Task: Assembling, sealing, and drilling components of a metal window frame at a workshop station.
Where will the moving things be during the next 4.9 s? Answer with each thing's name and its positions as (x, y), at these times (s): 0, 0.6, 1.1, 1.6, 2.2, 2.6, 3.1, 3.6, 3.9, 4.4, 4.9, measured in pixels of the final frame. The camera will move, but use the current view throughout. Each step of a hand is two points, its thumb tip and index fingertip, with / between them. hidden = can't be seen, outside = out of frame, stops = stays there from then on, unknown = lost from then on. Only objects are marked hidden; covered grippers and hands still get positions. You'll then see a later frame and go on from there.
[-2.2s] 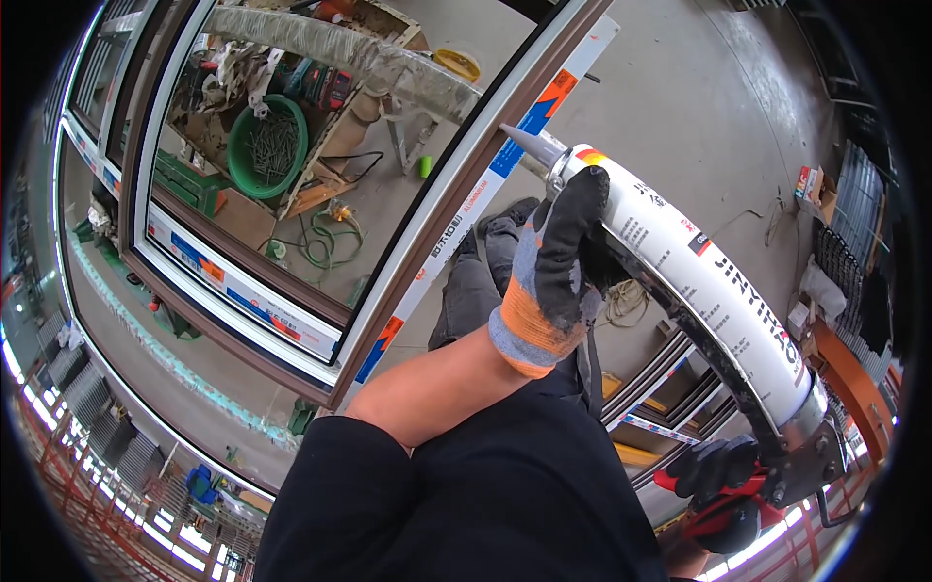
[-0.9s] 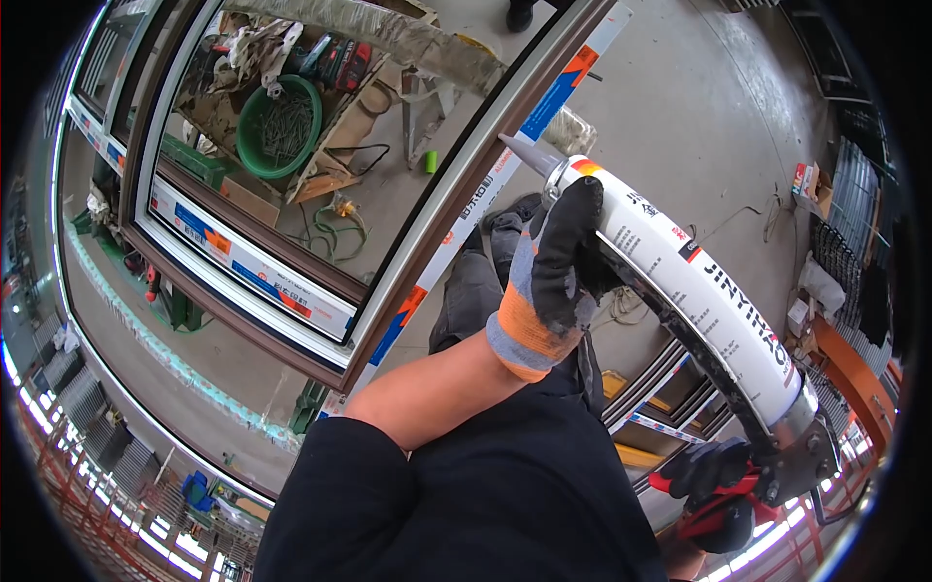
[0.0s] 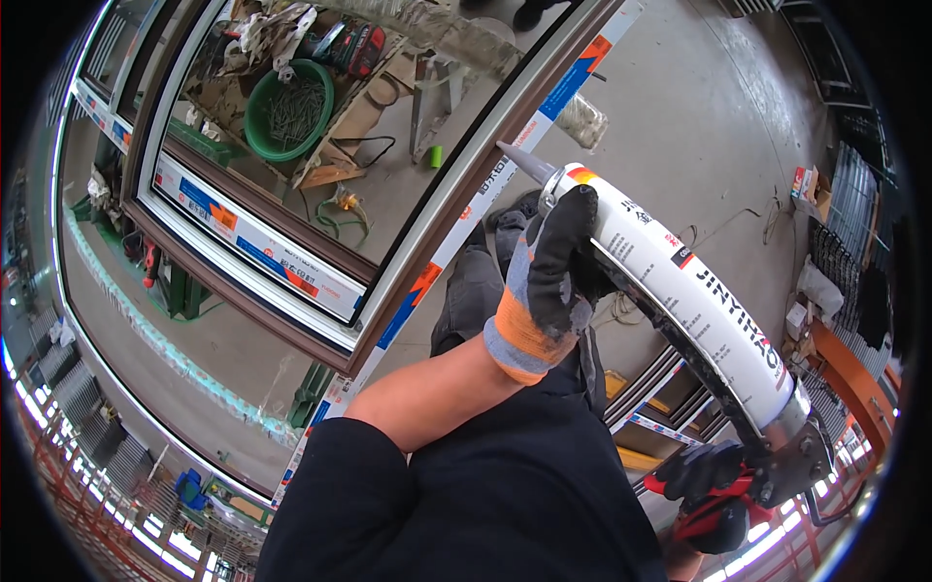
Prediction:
caulking gun with white sealant tube: (690, 301) (660, 333) (639, 360) (622, 380) (597, 399) (571, 422) (545, 441) (522, 459) (512, 467) (497, 479) (499, 476)
left hand: (571, 199)/(588, 187) (542, 231)/(566, 214) (524, 266)/(549, 246) (510, 283)/(536, 266) (491, 307)/(518, 288) (472, 334)/(499, 311) (452, 355)/(478, 333) (435, 376)/(461, 353) (430, 384)/(457, 365) (415, 402)/(441, 384) (400, 411)/(432, 391)
right hand: (747, 508)/(718, 478) (720, 512)/(698, 489) (696, 529)/(675, 506) (675, 533)/(654, 512) (648, 539)/(628, 518) (624, 554)/(605, 533) (596, 566)/(579, 545) outside/(557, 562) outside/(548, 569) outside/(534, 577) (557, 569)/(540, 564)

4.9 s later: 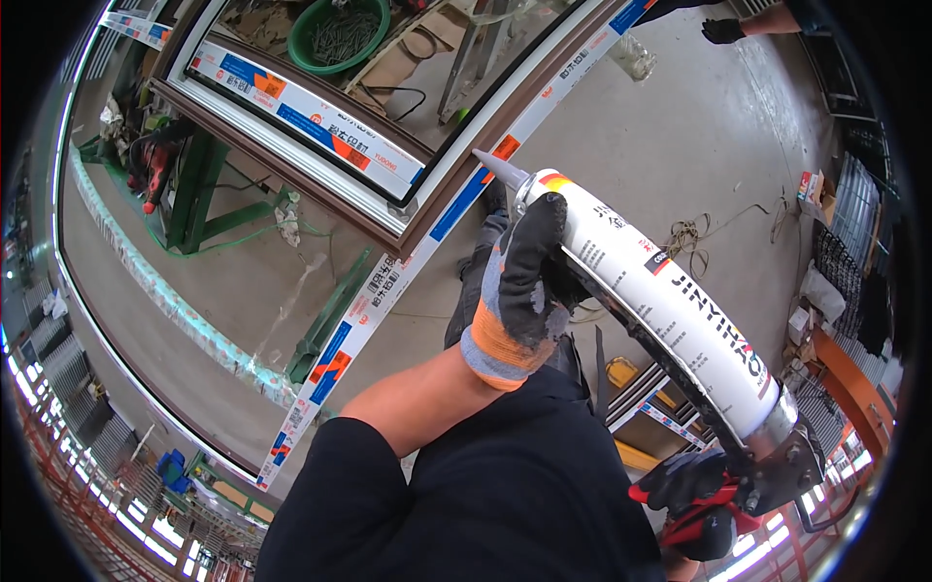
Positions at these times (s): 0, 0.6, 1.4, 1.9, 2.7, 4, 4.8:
caulking gun with white sealant tube: (670, 306) (641, 337) (608, 367) (585, 389) (573, 400) (540, 457) (748, 344)
left hand: (536, 205)/(568, 196) (517, 247)/(538, 226) (480, 281)/(504, 258) (460, 311)/(484, 287) (444, 339)/(472, 306) (429, 398)/(457, 371) (723, 279)/(707, 261)
right hand: (726, 473)/(688, 484) (669, 492)/(643, 498) (613, 518)/(603, 519) (588, 536)/(586, 535) (563, 557)/(568, 555) (615, 560)/(609, 522) (752, 425)/(744, 390)

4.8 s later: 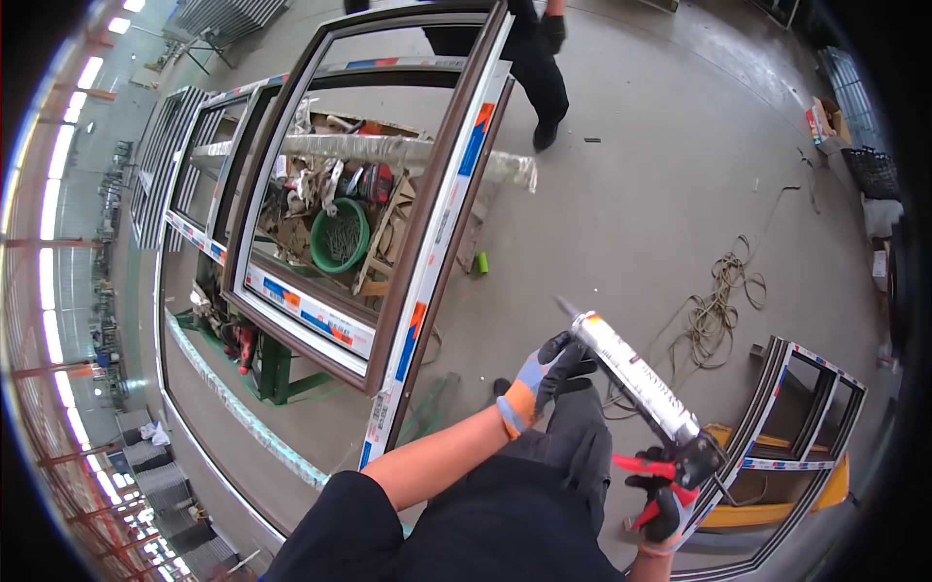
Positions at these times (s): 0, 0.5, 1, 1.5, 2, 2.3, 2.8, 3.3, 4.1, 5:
caulking gun with white sealant tube: (645, 396) (709, 270) (665, 246) (669, 209) (666, 220) (662, 243) (661, 250) (653, 238) (654, 224) (636, 217)
brown and white window sash: (357, 182) (357, 182) (357, 182) (357, 182) (438, 32) (438, 36) (427, 39) (418, 41) (413, 29) (413, 31)
left hand: (572, 347)/(575, 333) (540, 195)/(522, 175) (526, 94)/(508, 80) (502, 44)/(485, 22) (480, 62)/(464, 52) (477, 67)/(463, 57) (470, 75)/(454, 62) (464, 74)/(450, 62) (471, 57)/(453, 48) (467, 56)/(451, 51)
right hand: (665, 487)/(675, 444) (717, 302)/(716, 299) (678, 261)/(680, 260) (684, 221)/(684, 218) (680, 234)/(682, 232) (669, 258)/(671, 255) (667, 263)/(668, 262) (663, 251)/(664, 252) (661, 234)/(665, 235) (630, 221)/(641, 229)

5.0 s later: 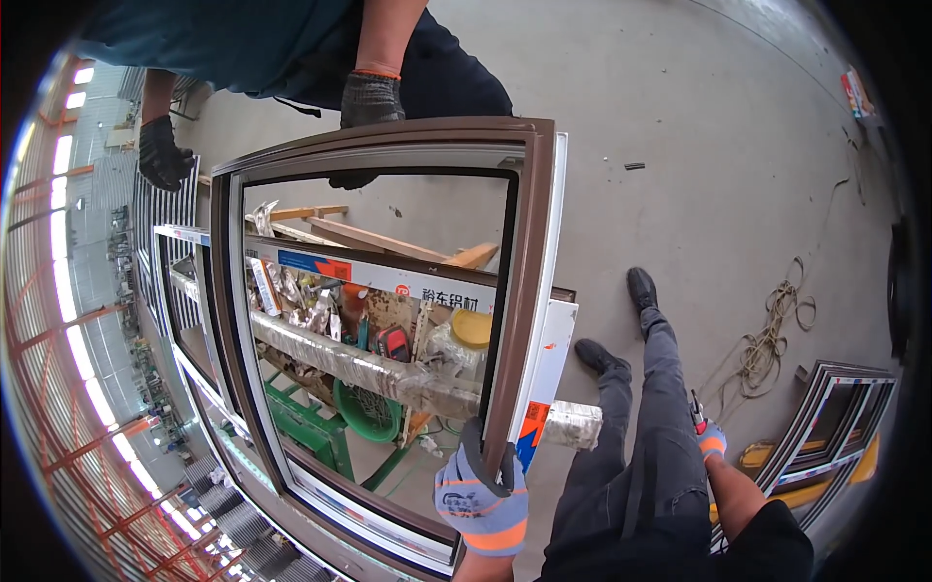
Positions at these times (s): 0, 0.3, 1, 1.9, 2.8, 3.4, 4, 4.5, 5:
caulking gun with white sealant tube: (699, 416) (696, 414) (694, 411) (696, 417) (740, 416) (796, 344) (791, 317) (850, 256) hidden
brown and white window sash: (371, 335) (369, 340) (362, 336) (367, 345) (373, 350) (372, 358) (379, 372) stops
left hand: (508, 449)/(473, 429) (508, 450)/(472, 428) (504, 451)/(473, 429) (513, 452)/(480, 434) (523, 497)/(477, 477) (544, 519)/(474, 510) (670, 567)/(627, 566) outside outside
right hand: (691, 429)/(701, 428) (688, 427)/(698, 427) (688, 426)/(696, 426) (696, 431)/(702, 426) (742, 422)/(744, 418) (796, 352)/(795, 344) (806, 329)/(804, 330) unknown

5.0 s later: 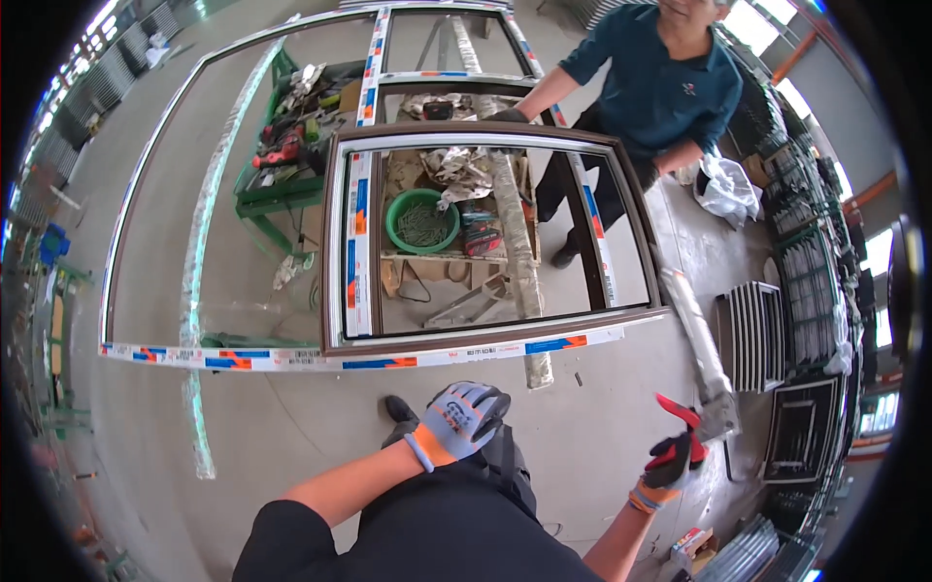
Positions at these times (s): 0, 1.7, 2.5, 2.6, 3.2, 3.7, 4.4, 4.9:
caulking gun with white sealant tube: (705, 364) (295, 190) (302, 178) (303, 182) (385, 205) stops
brown and white window sash: (488, 233) (488, 233) (488, 233) (488, 233) (488, 233) (507, 141) (537, 159) (479, 177)
left hand: (496, 430)/(500, 396) (313, 217)/(317, 216) (308, 194)/(318, 193) (307, 199)/(312, 199) (280, 218)/(281, 211) (314, 311)/(309, 294) (390, 245)/(381, 189) (338, 301)/(326, 237)
right hand: (689, 435)/(681, 440) (475, 329)/(494, 325) (570, 494)/(573, 505) (607, 490)/(605, 492) (728, 237)/(711, 216) (677, 242)/(658, 253) (668, 278)/(655, 288) (608, 295)/(607, 300)

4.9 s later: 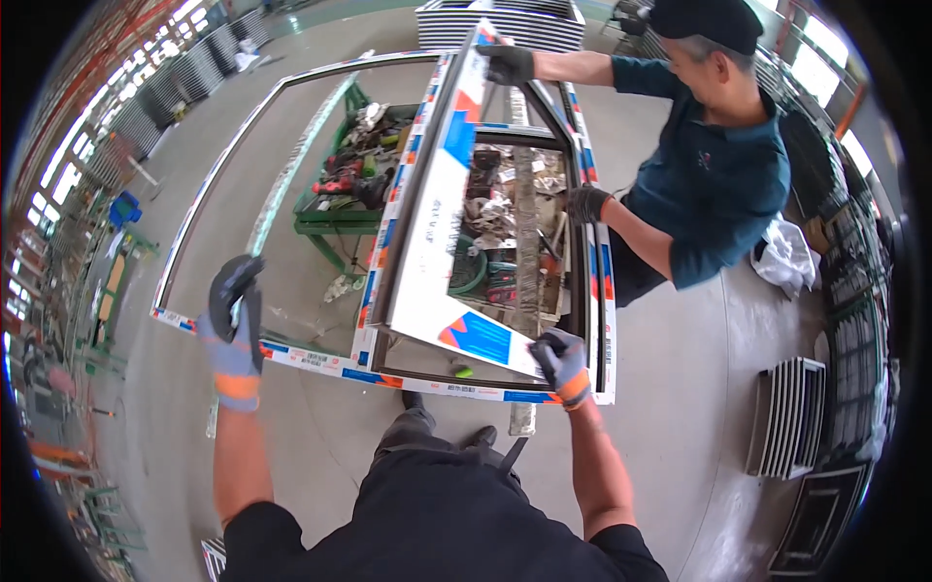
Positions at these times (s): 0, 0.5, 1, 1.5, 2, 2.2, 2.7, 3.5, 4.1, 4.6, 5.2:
brown and white window sash: (502, 226) (498, 232) (478, 238) (428, 200) (486, 203) (499, 205) (510, 200) (449, 178) (472, 178) (482, 236) (489, 272)
orange mallet with wooden handle: hidden hidden hidden hidden (545, 237) (545, 237) (545, 237) (576, 201) (577, 237) (554, 242) (614, 372)
left hand: (247, 293)/(244, 261) (452, 341)/(454, 314) (420, 347)/(415, 333) (404, 332)/(400, 325) (436, 324)/(426, 320) (441, 327)/(432, 325) (446, 316)/(438, 315) (436, 309)/(427, 310) (435, 317)/(426, 319) (435, 326)/(423, 328) (479, 342)/(466, 344)
right hand: (531, 346)/(534, 352) (491, 344)/(508, 344) (457, 345)/(482, 348) (437, 334)/(460, 338) (463, 327)/(482, 329) (478, 316)/(493, 317) (544, 219)/(553, 224) (548, 222)/(546, 216) (545, 244)/(544, 240) (551, 240)/(550, 240) (598, 395)/(599, 400)

